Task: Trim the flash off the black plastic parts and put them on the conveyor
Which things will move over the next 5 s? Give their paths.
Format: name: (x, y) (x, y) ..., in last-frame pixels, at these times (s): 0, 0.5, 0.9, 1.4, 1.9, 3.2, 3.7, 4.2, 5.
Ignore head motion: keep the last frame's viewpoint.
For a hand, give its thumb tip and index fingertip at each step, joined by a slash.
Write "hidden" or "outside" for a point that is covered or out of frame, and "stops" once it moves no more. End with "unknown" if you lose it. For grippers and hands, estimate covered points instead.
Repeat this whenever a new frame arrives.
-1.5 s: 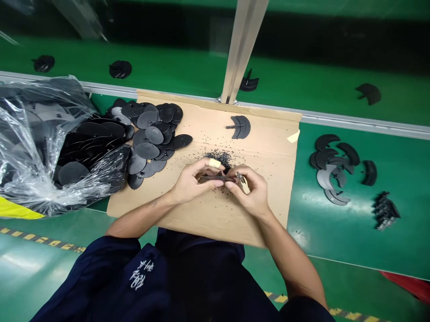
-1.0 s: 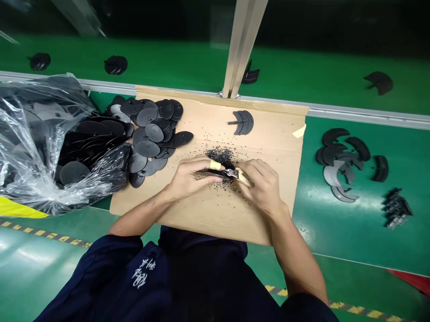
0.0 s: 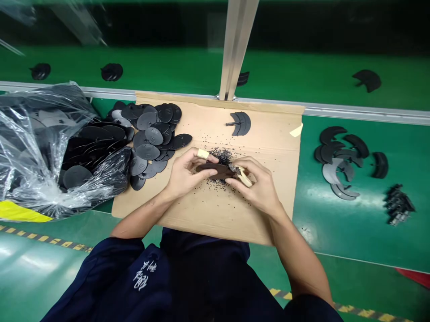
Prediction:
yellow-handled cutters: (242, 176) (250, 174) (239, 175) (239, 177) (248, 173) (242, 174) (254, 170) stops
black plastic disc assembly: (216, 171) (218, 171) (221, 170) (223, 173) (211, 175) (140, 74) stops
curved black plastic part: (243, 79) (243, 79) (243, 79) (243, 79) (243, 79) hidden (199, 74) (237, 184) (239, 172)
black plastic disc: hidden hidden hidden hidden hidden hidden hidden (182, 143) (223, 162)
left hand: (219, 170)/(213, 160) (218, 174)/(226, 168) (219, 175)/(226, 168) (221, 179)/(226, 171) (214, 171)/(223, 165) unknown
right hand: (231, 173)/(230, 167) (242, 172)/(235, 167) (241, 169)/(232, 165) (241, 167)/(236, 170) (236, 171)/(234, 164) (246, 171)/(236, 168) (242, 165)/(238, 163) (236, 171)/(239, 171) (235, 166)/(239, 166)

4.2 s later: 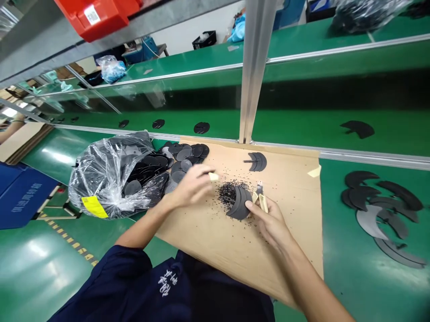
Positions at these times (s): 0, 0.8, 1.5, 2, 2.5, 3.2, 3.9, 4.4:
yellow-handled cutters: (261, 198) (263, 200) (257, 208) (253, 212) (252, 212) (252, 206) (250, 206) (253, 209)
curved black plastic part: (240, 203) (244, 197) (235, 199) (232, 201) (232, 203) (228, 199) stops
black plastic disc: (205, 174) (235, 192) (226, 199) (225, 201) (226, 203) (222, 200) stops
left hand: (211, 187)/(220, 177) (236, 189)/(235, 184) (237, 202)/(241, 189) (237, 207)/(240, 197) (238, 208)/(240, 199) (234, 205)/(238, 196) stops
right hand: (245, 200)/(250, 202) (245, 196)/(250, 198) (241, 202)/(244, 201) (239, 206)/(240, 204) (238, 207)/(240, 206) (250, 203)/(242, 196) (251, 202)/(245, 200) (252, 203)/(243, 203)

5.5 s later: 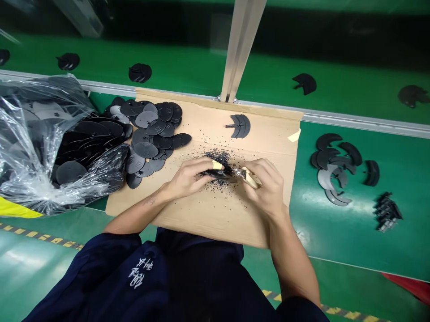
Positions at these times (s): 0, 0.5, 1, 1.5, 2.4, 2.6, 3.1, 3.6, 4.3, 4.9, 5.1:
yellow-handled cutters: (246, 175) (237, 178) (239, 181) (242, 176) (237, 173) (237, 173) (242, 178) (249, 175) (250, 172) stops
curved black plastic part: (220, 174) (220, 178) (222, 184) (228, 176) (196, 91) (185, 63) stops
black plastic disc: (213, 173) (213, 176) (214, 185) (227, 180) (187, 79) (180, 62) stops
curved black plastic part: (240, 126) (240, 126) (240, 126) (240, 126) (240, 126) (242, 125) (219, 158) (233, 166) (231, 167) (227, 173) (226, 173)
black plastic disc: (181, 140) (181, 140) (181, 140) (181, 140) (181, 140) (181, 140) (181, 140) (184, 138) (183, 134) (217, 170) (218, 170)
left hand: (214, 173)/(223, 168) (220, 180)/(224, 173) (215, 179)/(224, 175) (218, 174)/(221, 166) (205, 80)/(208, 84) (234, 122)/(236, 121) (208, 153)/(210, 152) (185, 146)/(188, 129) (192, 130)/(183, 130) (225, 167)/(221, 158) (224, 167)/(222, 157)
right hand: (242, 173)/(234, 169) (239, 169)/(234, 168) (240, 173)/(230, 175) (231, 175)/(229, 168) (243, 172)/(234, 166) (241, 171)/(232, 164) (237, 172)/(232, 169) (236, 168)/(237, 168) (236, 167)/(239, 170) (230, 171)/(234, 172) (230, 170)/(233, 170)

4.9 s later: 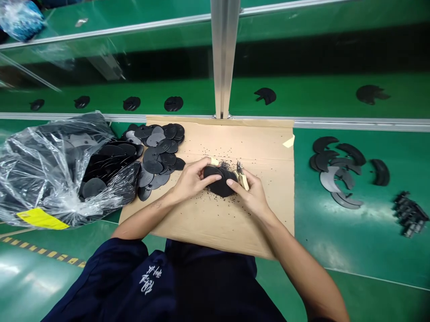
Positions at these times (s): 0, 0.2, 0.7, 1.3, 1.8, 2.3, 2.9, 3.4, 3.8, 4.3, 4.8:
yellow-handled cutters: (242, 177) (242, 177) (245, 175) (245, 176) (244, 181) (237, 189) (235, 189) (236, 187) (234, 185) stops
curved black plastic part: (226, 182) (226, 182) (227, 180) (229, 179) (227, 181) (222, 186) (222, 188) (219, 186) (215, 185) stops
black plastic disc: (214, 177) (215, 178) (210, 173) (219, 176) (216, 180) (206, 182) (206, 185) (203, 183) (201, 181) stops
left hand: (222, 175)/(219, 167) (221, 174)/(219, 167) (210, 167)/(204, 161) (218, 172)/(217, 165) (218, 179)/(222, 173) (220, 187)/(224, 175) (220, 189)/(222, 178) (218, 192)/(220, 179) (217, 185)/(218, 177) stops
right hand: (225, 178)/(231, 179) (226, 177)/(230, 177) (229, 175)/(233, 176) (227, 177)/(230, 173) (225, 179)/(231, 173) (224, 186)/(221, 183) (223, 186)/(221, 185) (219, 188)/(221, 184) (229, 182)/(223, 177) (231, 180)/(225, 176) (234, 179)/(226, 178)

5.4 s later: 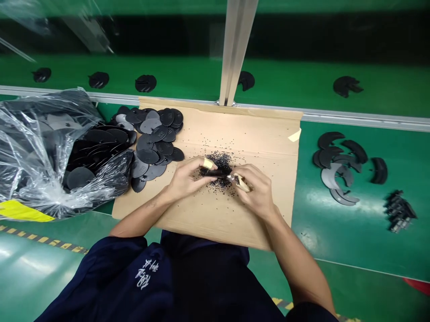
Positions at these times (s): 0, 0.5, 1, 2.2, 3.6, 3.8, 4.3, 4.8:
yellow-handled cutters: (239, 182) (239, 178) (236, 179) (233, 176) (239, 180) (240, 178) (237, 184) (260, 169)
curved black plastic part: (219, 171) (221, 177) (220, 178) (222, 182) (181, 77) stops
black plastic disc: (210, 170) (213, 175) (214, 176) (215, 182) (159, 80) stops
curved black plastic part: (247, 80) (247, 80) (247, 80) (247, 80) (240, 84) (206, 72) (230, 191) (249, 176)
left hand: (216, 175)/(215, 168) (213, 174)/(222, 169) (215, 178)/(224, 172) (212, 178)/(220, 171) (242, 76)/(237, 69) (215, 73)/(214, 73) (201, 152)/(202, 154) (175, 115)/(171, 100)
right hand: (231, 177)/(226, 174) (241, 174)/(229, 167) (239, 172)/(230, 167) (239, 171)/(230, 166) (242, 177)/(235, 174) (244, 174)/(235, 169) (232, 179)/(224, 177) (244, 164)/(248, 170)

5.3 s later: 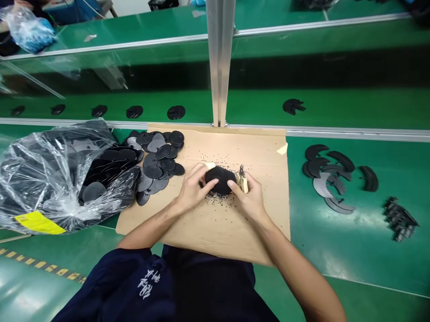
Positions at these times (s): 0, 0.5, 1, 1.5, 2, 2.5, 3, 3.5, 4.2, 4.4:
yellow-handled cutters: (242, 180) (242, 181) (237, 191) (234, 193) (233, 189) (229, 189) (229, 190) (233, 183) (231, 186) (231, 188)
curved black plastic part: (226, 181) (223, 181) (217, 184) (216, 188) (214, 185) (208, 185) (209, 186) (212, 178) (215, 186) (214, 187)
black plastic disc: (216, 179) (213, 181) (208, 185) (209, 189) (206, 185) (202, 187) (202, 187) (205, 179) (209, 187) (209, 188)
left hand: (219, 176)/(219, 164) (216, 180)/(221, 168) (218, 187)/(220, 177) (219, 191)/(221, 182) (217, 189)/(219, 180) (217, 190)/(218, 183) (218, 192)/(217, 185) (214, 184)/(214, 176) (212, 185)/(218, 181) (213, 187)/(219, 181)
right hand: (226, 178)/(235, 182) (225, 180)/(229, 175) (222, 186)/(222, 184) (220, 189)/(220, 188) (221, 187)/(220, 184) (230, 185)/(220, 180) (231, 185)/(222, 184) (228, 183)/(222, 177) (234, 183)/(223, 178) (234, 184)/(221, 179)

